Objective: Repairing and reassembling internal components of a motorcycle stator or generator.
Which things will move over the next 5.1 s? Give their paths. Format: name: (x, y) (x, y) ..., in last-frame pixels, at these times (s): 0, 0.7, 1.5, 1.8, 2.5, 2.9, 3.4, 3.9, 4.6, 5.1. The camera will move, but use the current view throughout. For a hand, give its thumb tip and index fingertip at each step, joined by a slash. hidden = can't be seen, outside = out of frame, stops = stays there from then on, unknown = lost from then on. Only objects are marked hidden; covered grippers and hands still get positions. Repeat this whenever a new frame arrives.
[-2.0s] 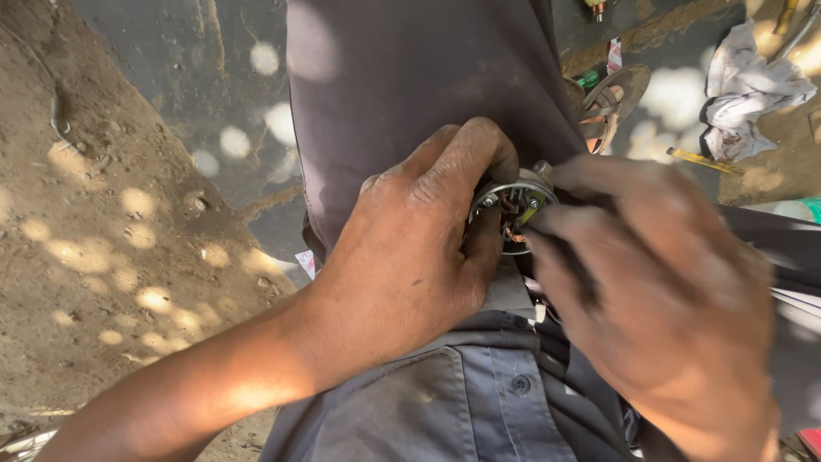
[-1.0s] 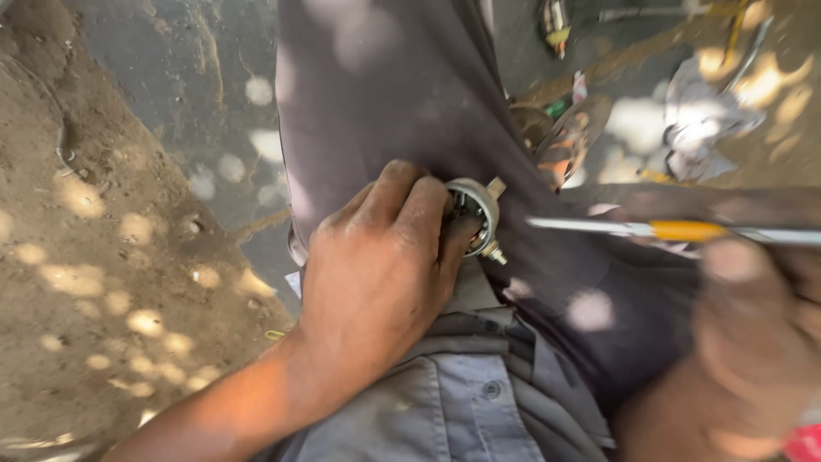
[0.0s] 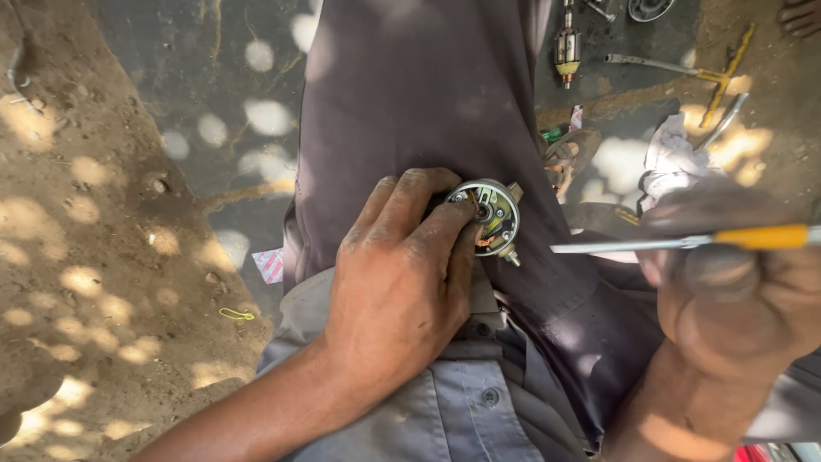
round metal motor end cap with brushes: (484, 218) (474, 216) (471, 213) (470, 213) (465, 214) (468, 211) (489, 214) (511, 226) (567, 246) (546, 230)
screwdriver with yellow band: (757, 237) (584, 265) (585, 273) (584, 266) (552, 228) (529, 214) (552, 215) (555, 218) (587, 240) (548, 239)
left hand: (469, 231)/(471, 205) (452, 232)/(465, 203) (455, 225)/(458, 206) (457, 224)/(458, 207) (455, 224)/(459, 203) (456, 222)/(458, 199) (454, 228)/(470, 200) (494, 210)/(496, 169) (569, 231)/(619, 194) (510, 208)/(573, 179)
right hand: (720, 256)/(696, 224) (503, 261)/(528, 223) (508, 245)/(530, 222) (517, 234)/(533, 212) (499, 221)/(517, 197) (495, 210)/(499, 180) (511, 204)/(520, 178) (550, 216)/(544, 188) (550, 212)/(574, 191) (561, 210)/(588, 208)

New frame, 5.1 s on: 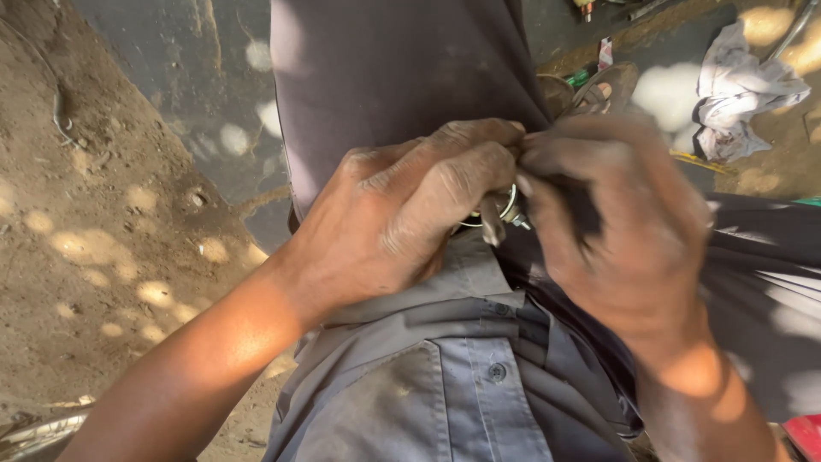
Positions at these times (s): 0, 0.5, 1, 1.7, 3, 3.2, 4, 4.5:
round metal motor end cap with brushes: (488, 205) hidden hidden hidden (516, 211) (515, 216) hidden hidden
screwdriver with yellow band: (490, 216) (537, 225) (557, 179) (573, 171) (566, 168) (566, 167) (556, 168) (570, 181)
left hand: (455, 186)/(497, 143) (506, 207)/(532, 175) (520, 189)/(561, 138) (513, 191)/(578, 139) (512, 164)/(571, 131) (521, 173)/(566, 135) (504, 174)/(559, 135) (534, 168)/(571, 141)
right hand: (517, 183)/(535, 176) (487, 199)/(512, 173) (492, 208)/(517, 169) (492, 202)/(510, 185) (495, 175)/(533, 157) (503, 174)/(532, 154) (501, 176)/(534, 146) (525, 163)/(537, 151)

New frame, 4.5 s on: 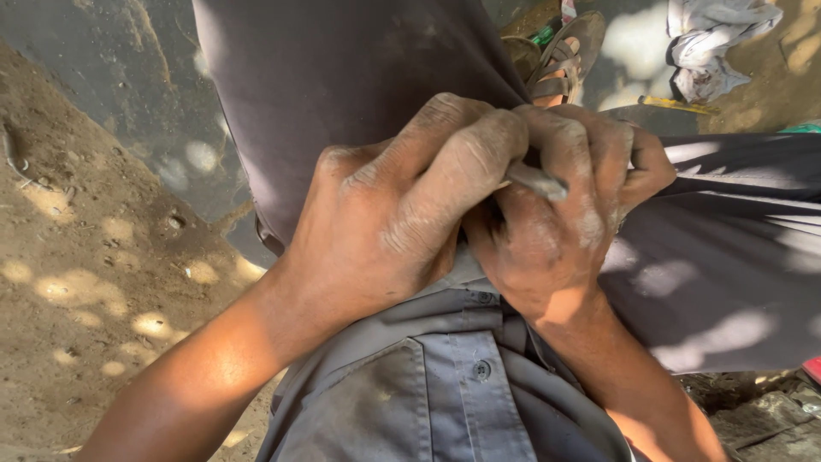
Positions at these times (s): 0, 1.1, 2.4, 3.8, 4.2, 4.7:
round metal motor end cap with brushes: hidden (470, 161) (470, 159) (447, 167) stops
screwdriver with yellow band: (513, 172) (446, 138) hidden (409, 142) (414, 107) (465, 85)
left hand: (480, 160)/(506, 131) (452, 139)/(460, 119) (447, 149)/(460, 126) (420, 171)/(425, 138) (417, 138)/(393, 132) (431, 141)/(416, 109)
right hand: (480, 152)/(490, 140) (472, 170)/(483, 164) (455, 170)/(473, 152) (448, 166)/(463, 164) (437, 166)/(461, 160) (430, 175)/(462, 168)

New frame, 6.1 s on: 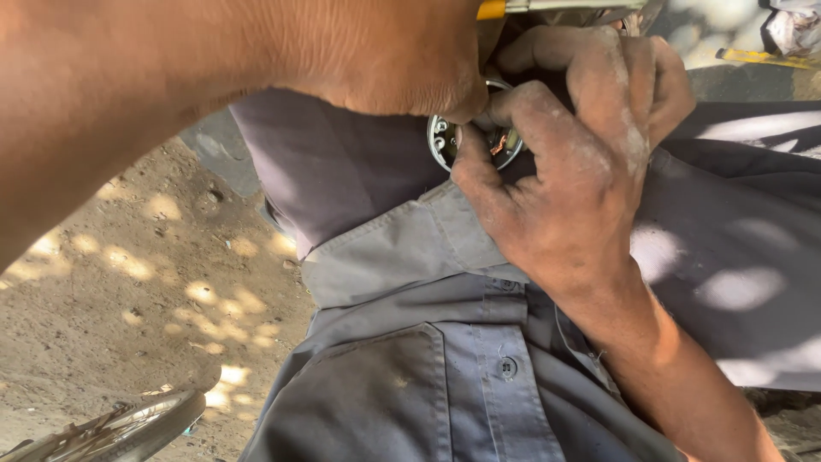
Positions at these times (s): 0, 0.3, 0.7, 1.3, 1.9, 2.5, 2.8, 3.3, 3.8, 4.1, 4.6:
round metal motor end cap with brushes: (476, 128) (481, 131) (489, 114) (483, 92) (478, 79) (488, 106) (490, 103) (491, 95) (495, 101) (494, 97) (499, 58)
screwdriver with yellow band: (505, 6) (516, 14) (536, 1) outside outside (469, 31) (464, 39) (472, 29) (483, 17) (489, 23) (465, 34)
left hand: (423, 56)/(429, 24) (419, 72)/(425, 45) (414, 77)/(421, 52) (412, 93)/(420, 73) (439, 60)/(461, 29) (412, 96)/(453, 70) (449, 99)/(457, 75) (447, 99)/(468, 54) (451, 96)/(452, 75) (450, 94)/(451, 59) (456, 80)/(473, 0)
right hand: (483, 151)/(497, 142) (475, 141)/(500, 140) (485, 135)/(504, 97) (482, 117)/(504, 100) (483, 102)/(505, 88) (477, 112)/(505, 98) (464, 106)/(503, 96) (487, 114)/(505, 92) (463, 103)/(506, 92) (487, 100)/(503, 90) (496, 98)/(518, 75)

